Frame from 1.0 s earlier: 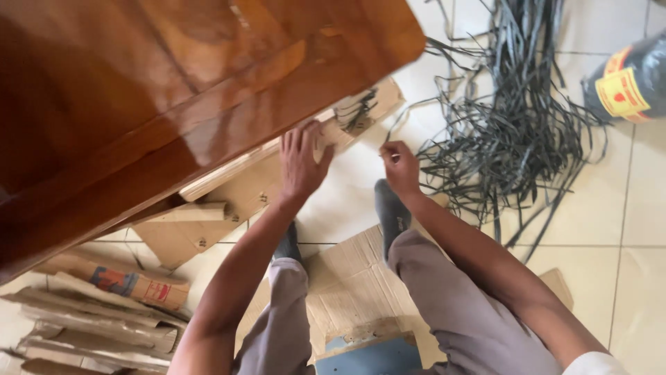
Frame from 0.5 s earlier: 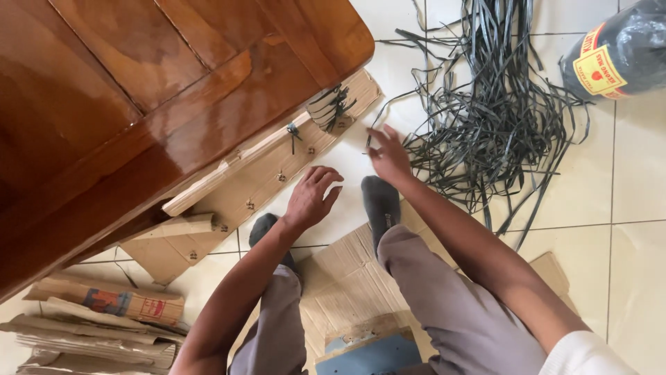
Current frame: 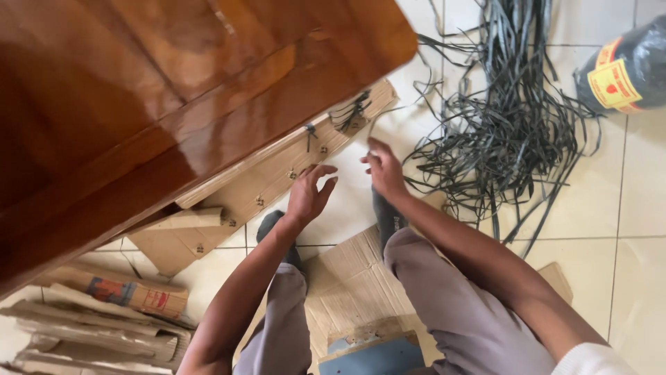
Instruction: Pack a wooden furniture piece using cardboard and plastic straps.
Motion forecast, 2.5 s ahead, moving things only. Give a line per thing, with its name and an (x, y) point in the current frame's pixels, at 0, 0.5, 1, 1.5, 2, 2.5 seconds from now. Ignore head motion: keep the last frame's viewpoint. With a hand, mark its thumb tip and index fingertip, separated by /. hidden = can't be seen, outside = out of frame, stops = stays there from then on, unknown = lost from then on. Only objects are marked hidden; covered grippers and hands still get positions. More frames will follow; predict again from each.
single black plastic strap: (374, 125) (338, 164) (336, 221) (305, 189) (303, 183) (354, 153)
left hand: (335, 181)/(334, 172) (324, 170)/(329, 165) (309, 176)/(309, 171) (262, 134)/(261, 127) (271, 132)/(272, 130) (276, 144)/(266, 131)
right hand: (372, 153)/(368, 144) (347, 165)/(338, 168) (329, 176)/(321, 181) (295, 146)/(286, 139) (290, 142)/(291, 147) (356, 152)/(360, 161)

